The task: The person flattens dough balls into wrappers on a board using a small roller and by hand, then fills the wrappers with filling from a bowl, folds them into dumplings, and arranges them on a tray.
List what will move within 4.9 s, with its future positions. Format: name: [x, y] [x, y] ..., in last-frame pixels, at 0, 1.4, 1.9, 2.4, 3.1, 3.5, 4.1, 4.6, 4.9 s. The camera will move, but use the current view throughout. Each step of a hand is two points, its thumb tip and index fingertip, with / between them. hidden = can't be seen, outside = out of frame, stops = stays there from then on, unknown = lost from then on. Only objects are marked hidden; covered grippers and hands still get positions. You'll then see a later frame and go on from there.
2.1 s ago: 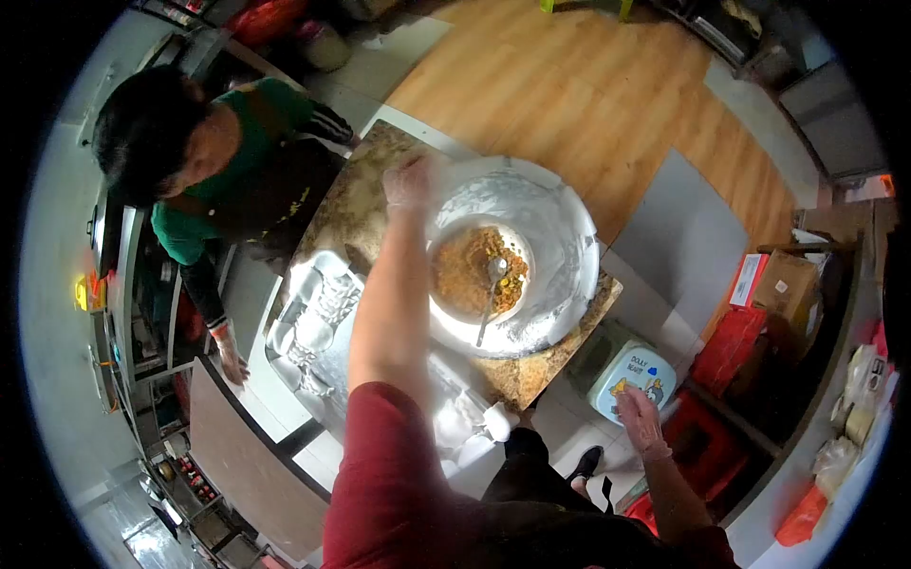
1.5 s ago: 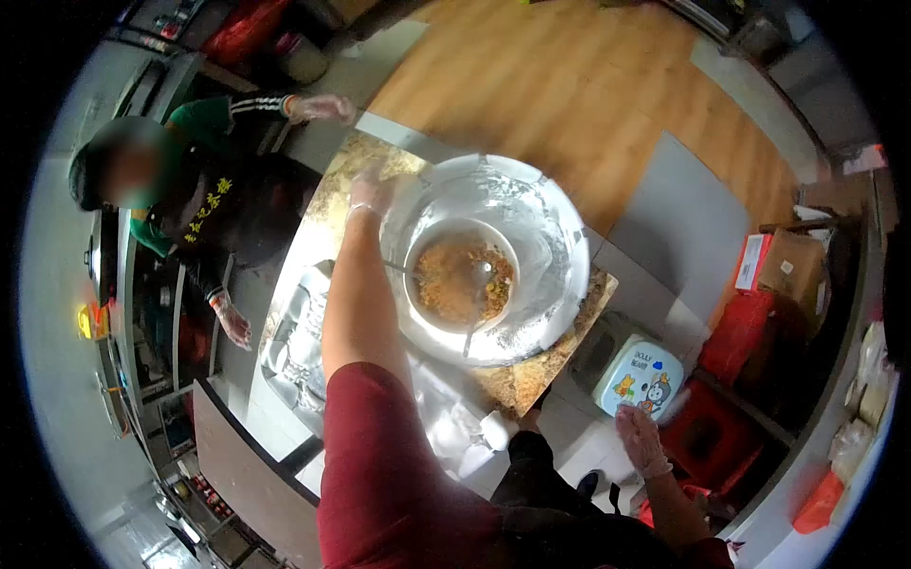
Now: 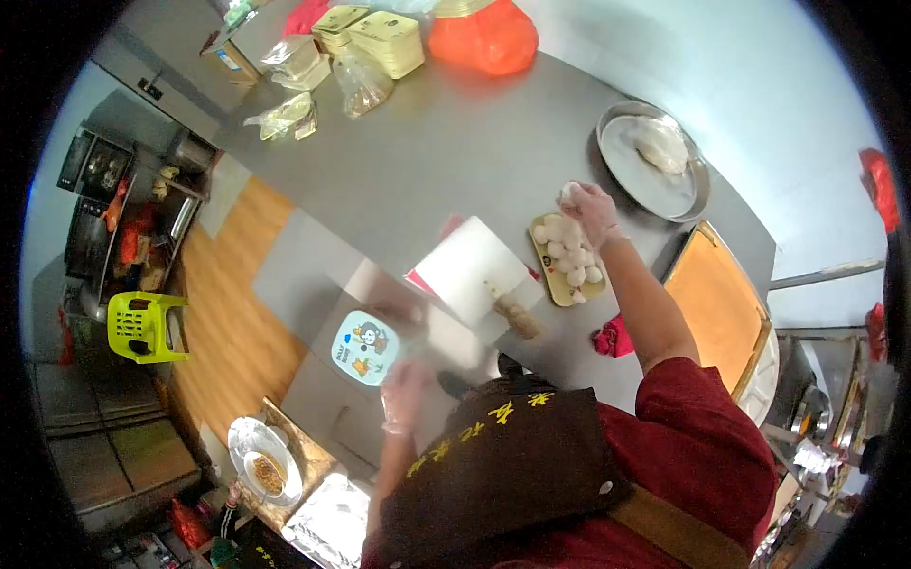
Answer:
white dough press with wooden handle: [477, 273] [450, 268] [479, 272] [481, 272] [479, 271] [471, 276] stops
white dough piece: [569, 192] hidden hidden hidden hidden hidden [467, 268] stops
left hand: [423, 368]/[421, 358] [463, 279]/[461, 273] [503, 285]/[500, 261] [500, 276]/[487, 246] [506, 358]/[503, 343] [509, 357]/[506, 341] [490, 322]/[471, 284] [456, 292]/[429, 275] [439, 280]/[433, 280]
right hand: [570, 190]/[565, 187] [460, 252]/[471, 247] [502, 310]/[509, 294] [503, 317]/[515, 302] [504, 317]/[509, 300] [500, 301]/[498, 287] [439, 209]/[443, 207] [428, 205]/[432, 204] [426, 203]/[428, 201]

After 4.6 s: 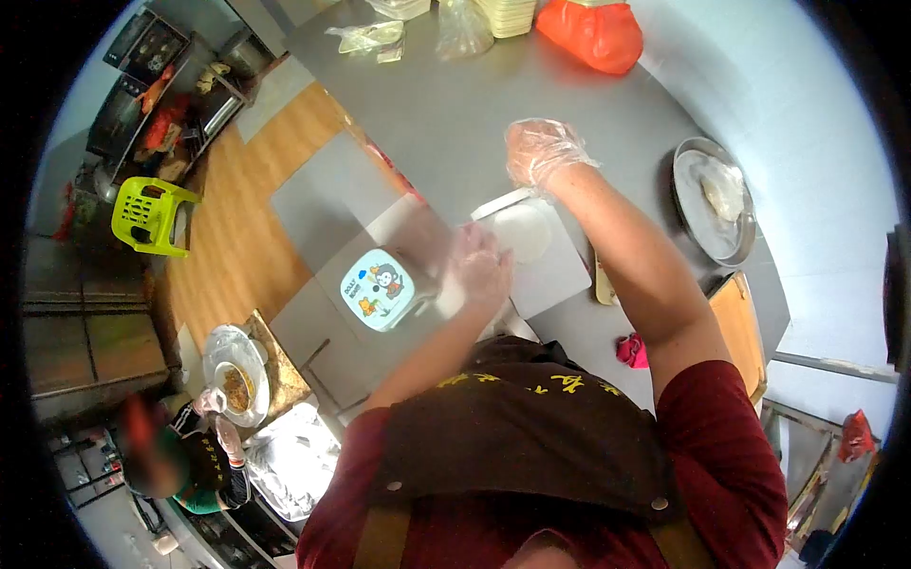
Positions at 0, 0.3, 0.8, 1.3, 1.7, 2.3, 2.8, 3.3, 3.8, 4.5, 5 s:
white dough piece: [524, 235] [524, 235] [526, 235] [527, 229] [446, 341] [258, 397] [217, 422] hidden hidden hidden hidden
white dough piece: hidden hidden hidden hidden hidden hidden hidden hidden hidden [637, 284] [571, 314]
left hand: [507, 256]/[486, 230] [493, 238]/[486, 236] [499, 230]/[486, 227] [525, 227]/[523, 225] [440, 314]/[442, 309] [260, 391]/[261, 389] [213, 418]/[215, 416] [228, 428]/[222, 432] [287, 337]/[287, 331] [449, 333]/[449, 323] [560, 327]/[561, 297]
right hand: [528, 159]/[527, 159] [524, 156]/[523, 156] [520, 159]/[522, 159] [515, 170]/[530, 153] [561, 263]/[557, 237] [426, 302]/[415, 278] [303, 352]/[306, 331] [323, 350]/[325, 330] [432, 316]/[432, 307] [633, 285]/[640, 274] [586, 310]/[576, 311]

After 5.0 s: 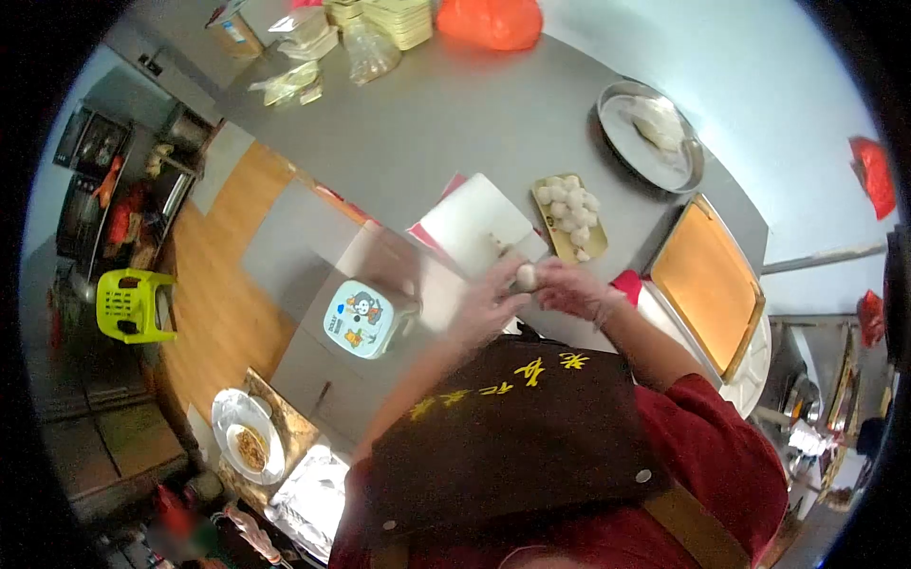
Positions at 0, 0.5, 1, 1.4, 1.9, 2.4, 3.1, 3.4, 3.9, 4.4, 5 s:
white dough press with wooden handle: [481, 228] [473, 220] [466, 213] [480, 230] [484, 227] [487, 231] [478, 225] [465, 233] [471, 229] [474, 226] [479, 230]
white dough piece: [527, 276] [475, 301] hidden hidden hidden hidden hidden [469, 224] stops
left hand: [519, 291]/[513, 263] [482, 305]/[478, 285] [449, 250]/[443, 240] [499, 231]/[497, 212] [492, 214]/[482, 192] [484, 209]/[472, 193] [510, 309]/[504, 292] [514, 311]/[511, 297] [492, 273]/[471, 235] [440, 264]/[418, 248] [508, 241]/[504, 220]
right hand: [544, 270]/[536, 275] [507, 240]/[506, 210] [483, 219]/[498, 211] [503, 263]/[520, 252] [504, 272]/[519, 261] [502, 265]/[519, 253] [508, 269]/[505, 255] [467, 194]/[475, 179] [455, 165]/[462, 160] [505, 258]/[520, 241] [501, 266]/[503, 254]

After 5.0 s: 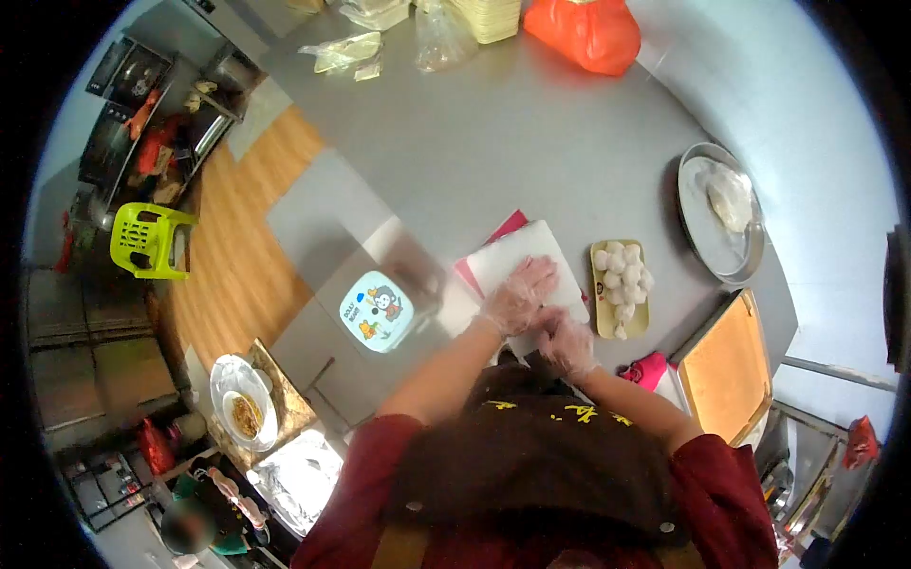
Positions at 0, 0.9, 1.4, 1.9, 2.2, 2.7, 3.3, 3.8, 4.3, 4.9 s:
white dough press with wooden handle: [525, 277] [521, 298] [529, 295] [529, 275] [530, 271] [530, 271] [530, 271] [530, 271] [525, 282] [518, 275]
white dough piece: [519, 280] [519, 280] [532, 279] [597, 388] [674, 365] [707, 269] stops
white dough piece: hidden hidden hidden hidden hidden hidden [644, 276] [631, 321] [514, 349] hidden
left hand: [554, 303]/[554, 278] [491, 306]/[477, 283] [519, 271]/[507, 265] [595, 393]/[592, 387] [699, 359]/[699, 355] [713, 253]/[705, 241] [631, 269]/[621, 259] [633, 330]/[640, 301] [526, 357]/[527, 326] [509, 293]/[503, 277]
right hand: [540, 329]/[544, 317] [529, 234]/[533, 230] [528, 241]/[530, 229] [585, 327]/[574, 305] [699, 319]/[661, 323] [720, 266]/[717, 265] [640, 284]/[643, 265] [648, 312]/[630, 314] [544, 345]/[557, 304] [538, 288]/[554, 279]

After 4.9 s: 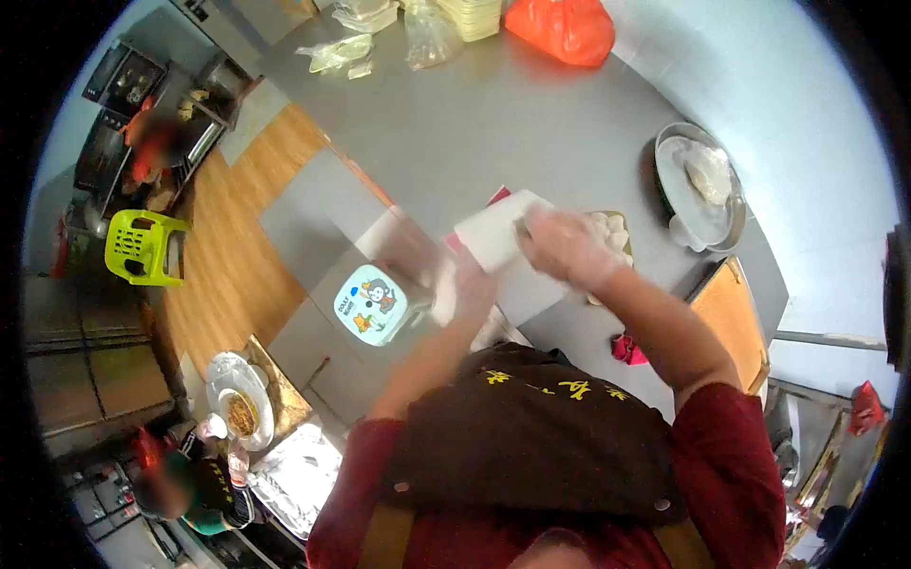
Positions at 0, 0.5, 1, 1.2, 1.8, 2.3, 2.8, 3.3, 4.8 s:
white dough press with wooden handle: [507, 239] [516, 254] [518, 255] [519, 255] [519, 256] [517, 246] [510, 262] [507, 253] [504, 238]
white dough piece: hidden hidden hidden hidden hidden hidden [506, 266] hidden [576, 336]
left hand: [500, 263]/[492, 248] [544, 270]/[544, 245] [539, 253]/[531, 223] [537, 248]/[529, 219] [535, 248]/[528, 224] [529, 338]/[531, 323] [524, 335]/[526, 314] [496, 249]/[496, 242] [581, 315]/[582, 309]
right hand: [525, 241]/[540, 234] [534, 293]/[551, 278] [534, 299]/[551, 290] [534, 300]/[551, 291] [534, 299]/[552, 292] [538, 294]/[544, 284] [515, 216]/[528, 209] [504, 205]/[517, 188] [539, 258]/[533, 249]

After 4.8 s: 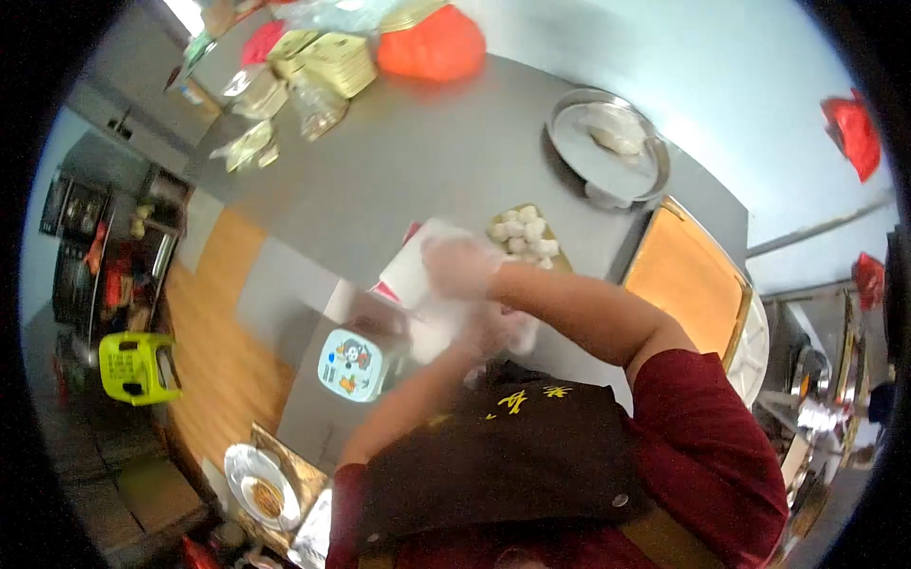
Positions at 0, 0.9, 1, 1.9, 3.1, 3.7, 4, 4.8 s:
white dough piece: [520, 334] [567, 159] [560, 157] stops
white dough piece: hidden hidden hidden [550, 283] [502, 295] [490, 317] [463, 321] [425, 286]
left hand: [520, 314]/[521, 307] [560, 144]/[553, 142] [553, 144]/[545, 138] [499, 254]/[495, 246] [509, 298]/[509, 282] [492, 314]/[499, 306] [467, 323]/[472, 307] [435, 291]/[421, 279]
right hand: [448, 276]/[442, 270] [579, 156]/[577, 159] [574, 160]/[573, 160] [546, 278]/[557, 264] [517, 294]/[514, 290] [522, 291]/[518, 284] [531, 292]/[531, 281] [406, 248]/[421, 239]

